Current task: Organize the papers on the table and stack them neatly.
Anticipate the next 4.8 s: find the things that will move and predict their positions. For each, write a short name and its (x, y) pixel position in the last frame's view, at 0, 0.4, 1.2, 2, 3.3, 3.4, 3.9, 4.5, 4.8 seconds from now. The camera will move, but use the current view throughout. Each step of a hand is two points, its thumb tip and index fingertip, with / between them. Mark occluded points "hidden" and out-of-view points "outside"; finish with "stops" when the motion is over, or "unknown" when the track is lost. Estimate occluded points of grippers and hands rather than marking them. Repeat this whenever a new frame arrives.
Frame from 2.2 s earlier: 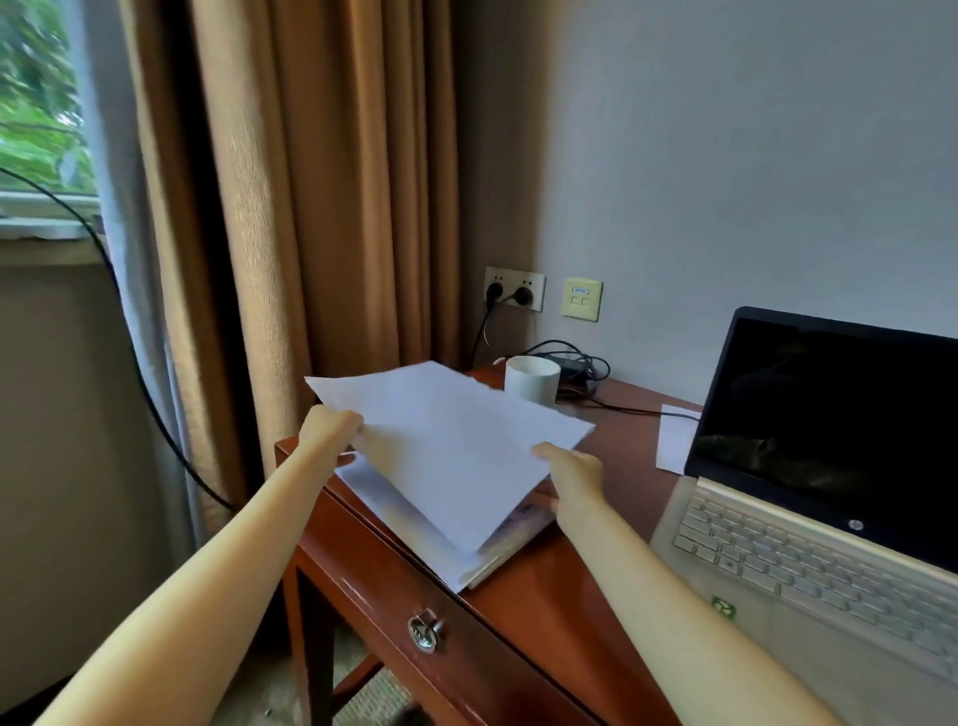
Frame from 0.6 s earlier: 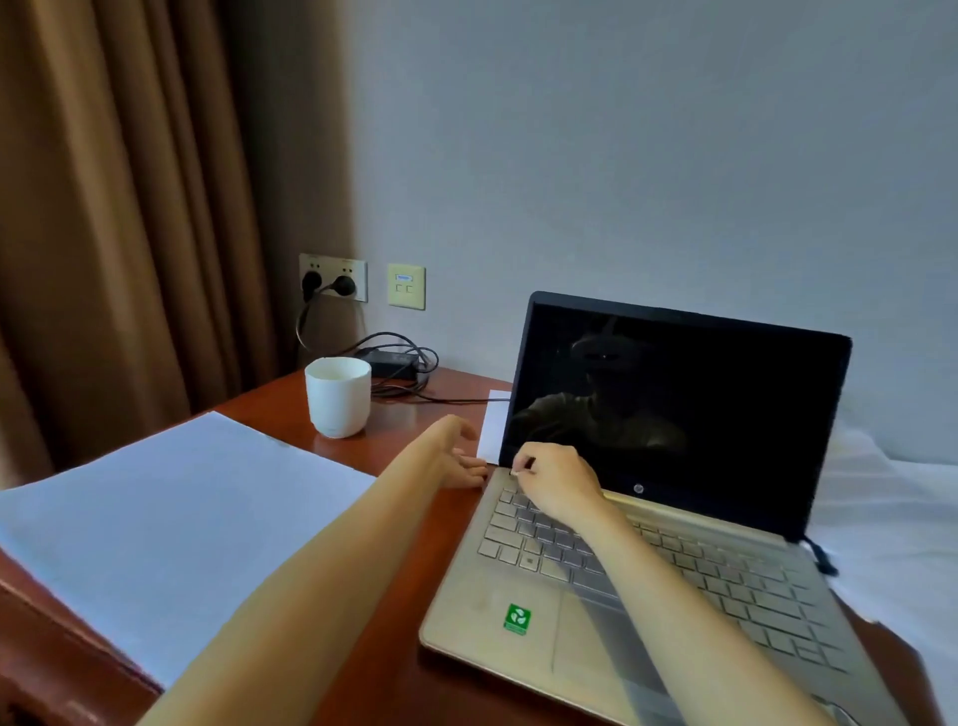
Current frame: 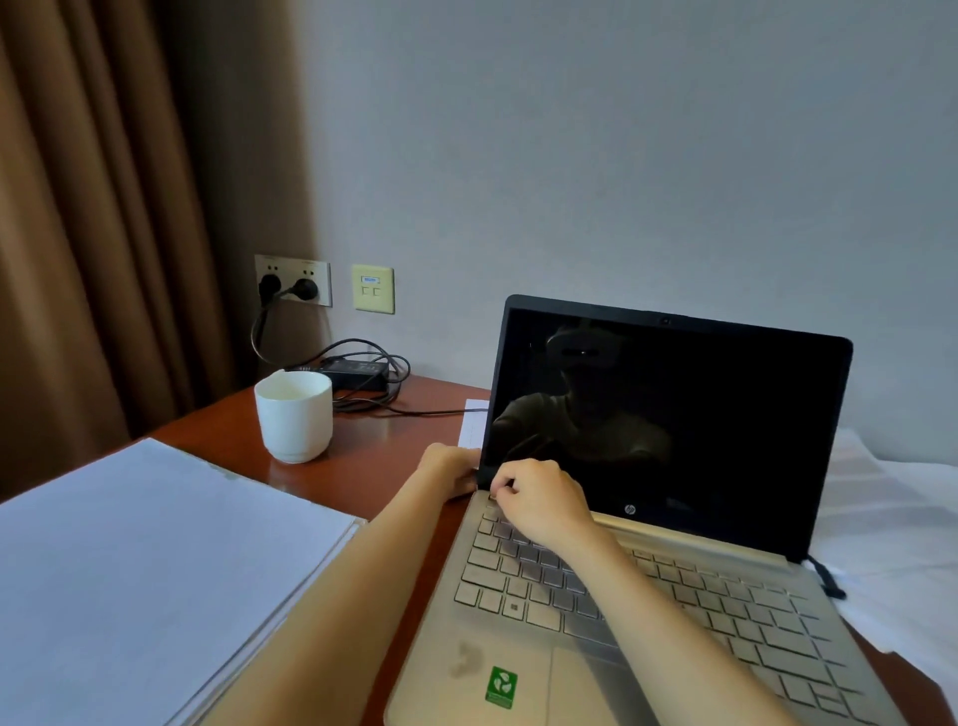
thick stack of papers: (277, 626) (277, 626) (277, 626) (277, 626) (237, 563) (234, 559) (211, 562) (258, 458) (265, 453)
printed paper sheets: (474, 424) (464, 413) (379, 366) (225, 545) hidden hidden hidden hidden hidden
left hand: (485, 461)/(477, 464) (453, 428)/(450, 424) (352, 333)/(360, 335) (27, 517)/(30, 501) unknown
right hand: (507, 482)/(489, 496) (499, 469)/(480, 483) (423, 455)/(416, 460) (325, 526)/(326, 507) unknown

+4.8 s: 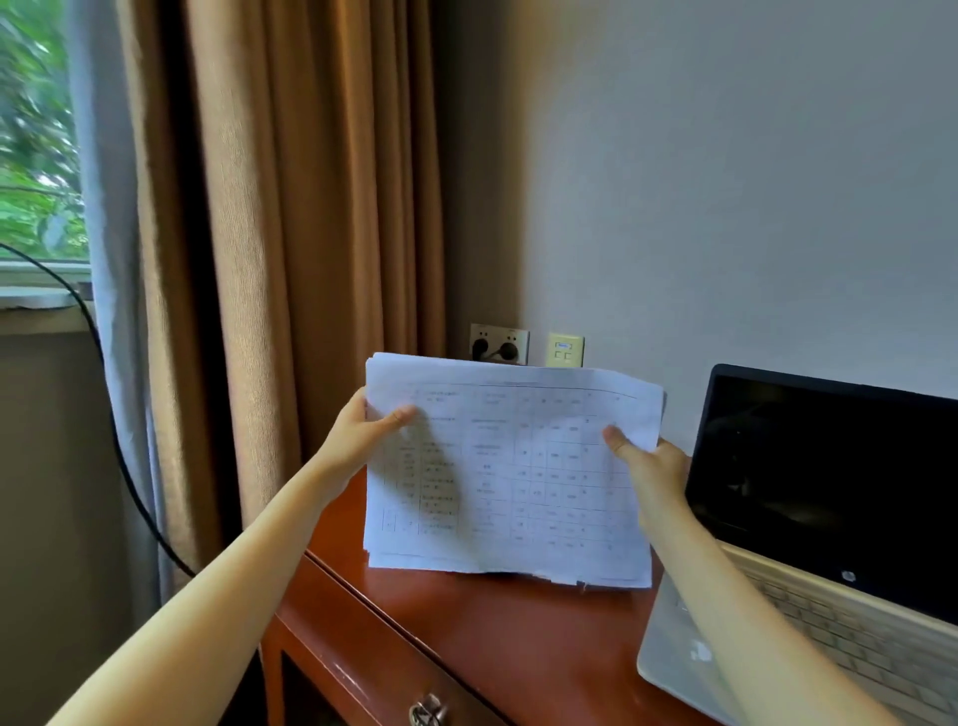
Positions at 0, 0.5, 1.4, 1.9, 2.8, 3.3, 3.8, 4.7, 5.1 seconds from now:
thick stack of papers: (509, 470) (486, 399) (517, 433) (515, 432) (517, 394) (509, 432) (498, 465) (510, 459) (476, 528)
left hand: (416, 406)/(406, 397) (433, 396)/(413, 388) (450, 322)/(422, 311) (396, 325)/(442, 346) (439, 423)/(427, 416) (417, 405)/(413, 397) (426, 420)/(412, 413) (395, 452)/(390, 456) (385, 496)/(339, 512)
right hand: (605, 425)/(610, 429) (573, 442)/(563, 443) (582, 380)/(594, 361) (572, 370)/(576, 353) (598, 399)/(588, 385) (597, 434)/(602, 417) (571, 440)/(578, 426) (582, 458)/(590, 461) (531, 524)/(542, 527)

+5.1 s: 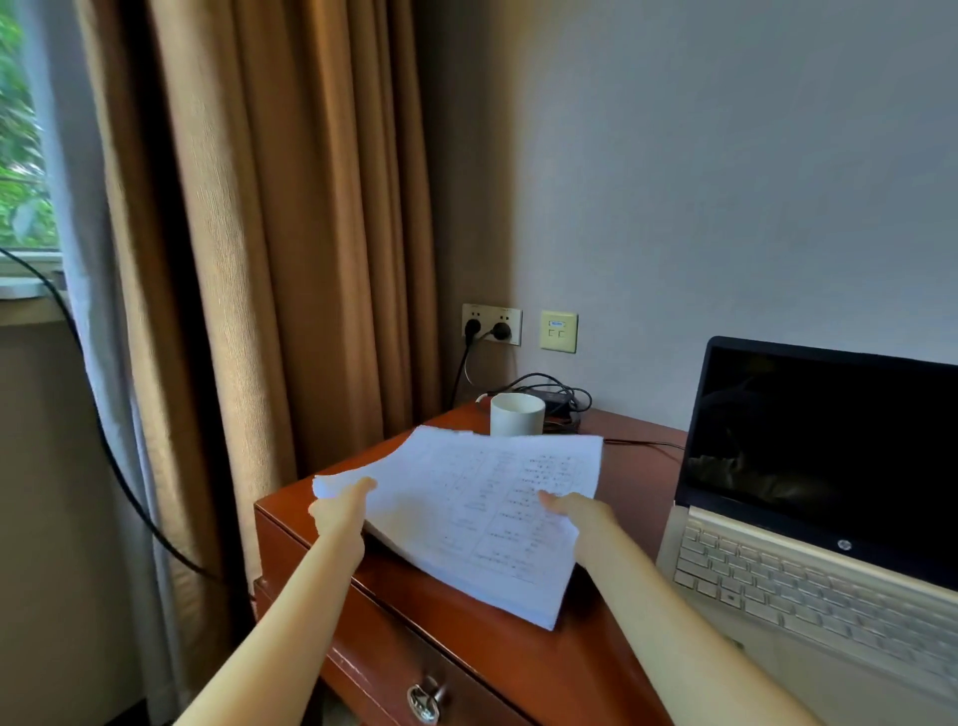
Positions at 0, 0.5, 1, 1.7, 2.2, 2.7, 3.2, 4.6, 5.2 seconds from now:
thick stack of papers: (472, 509) (472, 511) (470, 515) (446, 501) (446, 501) (446, 501) hidden hidden hidden
left hand: (377, 480)/(332, 498) (402, 493)/(345, 458) (397, 496)/(384, 493) (536, 483)/(546, 452) (757, 519)/(764, 469) outside outside unknown
right hand: (526, 504)/(538, 507) (554, 514)/(600, 474) (552, 515)/(567, 494) (618, 521)/(631, 487) (796, 547)/(825, 504) outside outside unknown

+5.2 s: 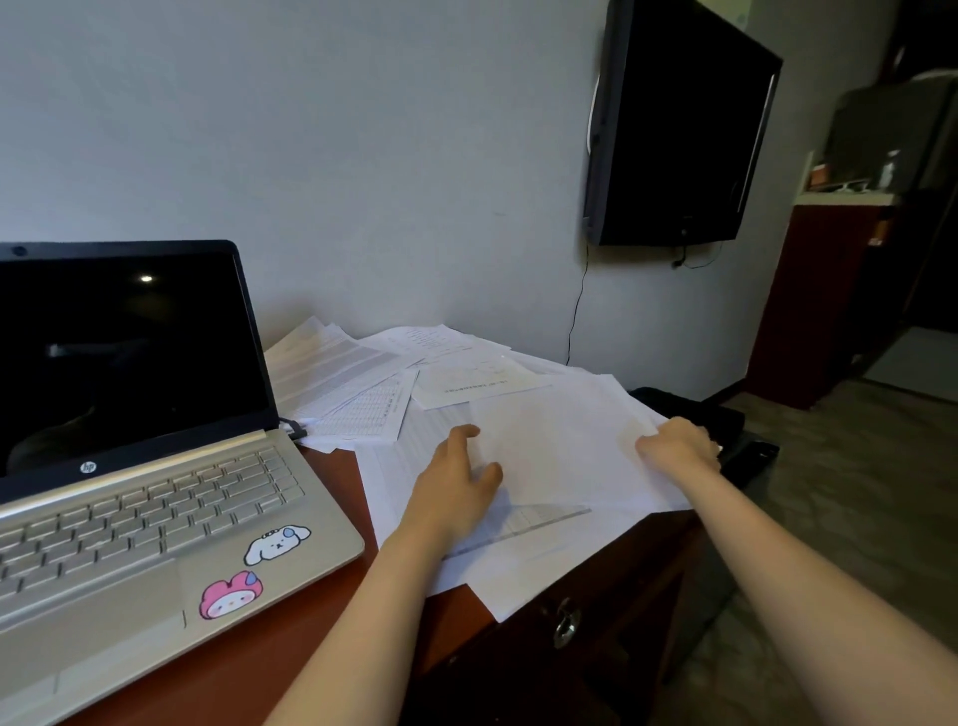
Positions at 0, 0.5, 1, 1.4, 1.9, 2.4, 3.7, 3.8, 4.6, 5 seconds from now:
bunch of blank white sheets: (561, 446) (593, 450) (550, 462) (498, 463) (489, 459) (487, 469) (476, 494) (494, 502) (506, 499) (527, 501)
left hand: (494, 459)/(479, 424) (501, 459)/(493, 427) (456, 445)/(442, 423) (447, 445)/(434, 423) (438, 445)/(428, 423) (424, 476)/(437, 441) (410, 462)/(417, 433) (409, 460)/(412, 431) (393, 463)/(372, 433) (402, 468)/(375, 440)
right hand: (646, 446)/(660, 444) (675, 448)/(673, 451) (663, 430)/(661, 438) (646, 423)/(642, 428) (608, 413)/(616, 415) (594, 425)/(600, 387) (561, 469)/(578, 455) (587, 461)/(598, 450) (617, 405)/(612, 360) (647, 443)/(663, 438)

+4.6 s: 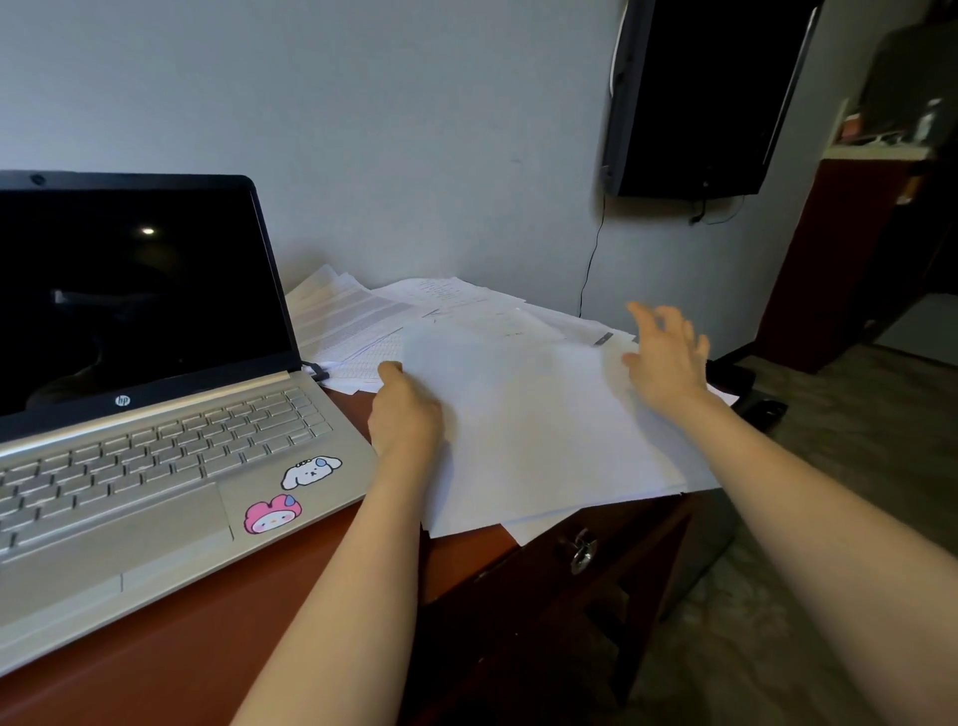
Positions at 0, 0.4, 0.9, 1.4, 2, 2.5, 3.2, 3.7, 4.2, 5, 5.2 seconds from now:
bunch of blank white sheets: (539, 427) (557, 429) (553, 433) (565, 440) (580, 377) (560, 316) (568, 268) (490, 243) (520, 271) (512, 270) (512, 272)
left hand: (417, 404)/(394, 375) (425, 409)/(397, 383) (426, 386)/(392, 365) (424, 388)/(410, 370) (481, 367)/(470, 359) (463, 249)/(423, 224) (423, 278)/(409, 269) (431, 245)/(419, 220) (451, 168)/(410, 144) (449, 270)/(441, 267) (438, 310)/(440, 317)
right hand: (638, 352)/(634, 308) (665, 391)/(681, 386) (658, 388)/(668, 385) (656, 408)/(656, 406) (697, 355)/(690, 344) (678, 272)/(684, 256) (688, 266)/(684, 270) (612, 325)/(613, 313) (616, 208)/(621, 204) (573, 298)/(572, 278) (564, 345)/(565, 327)

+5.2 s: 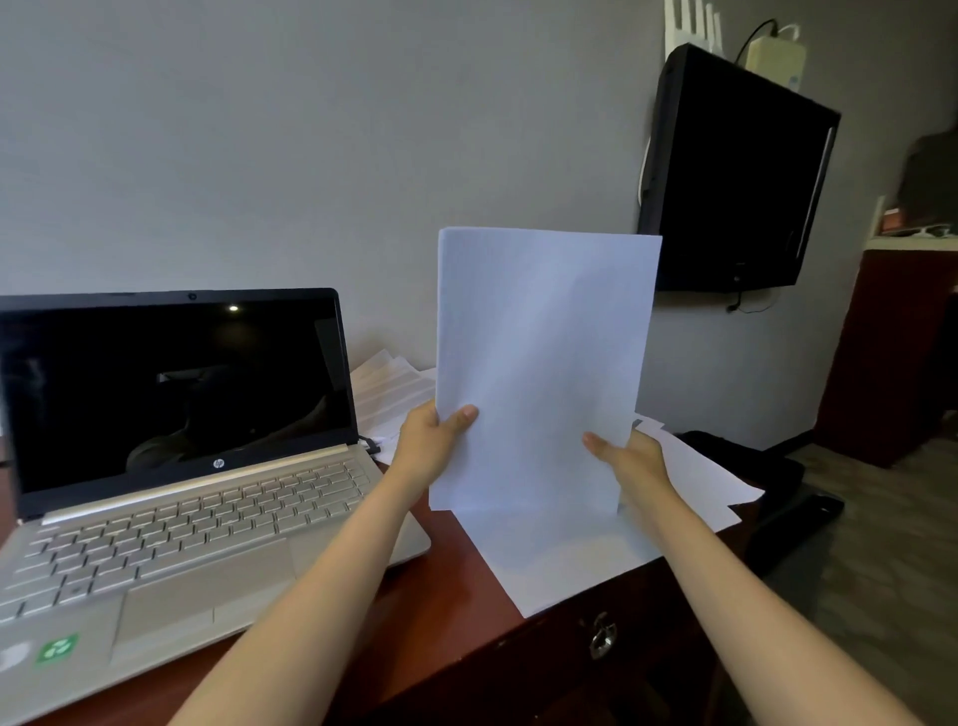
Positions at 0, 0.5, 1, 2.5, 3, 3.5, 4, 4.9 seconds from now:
bunch of blank white sheets: (539, 371) (412, 330) (186, 324) outside outside outside outside outside
left hand: (475, 401)/(477, 407) (371, 382)/(375, 373) (197, 388)/(189, 368) outside unknown
right hand: (584, 434)/(585, 419) (525, 406)/(526, 395) (311, 401)/(318, 376) outside outside outside (33, 553)/(60, 472) (432, 481)/(450, 444)

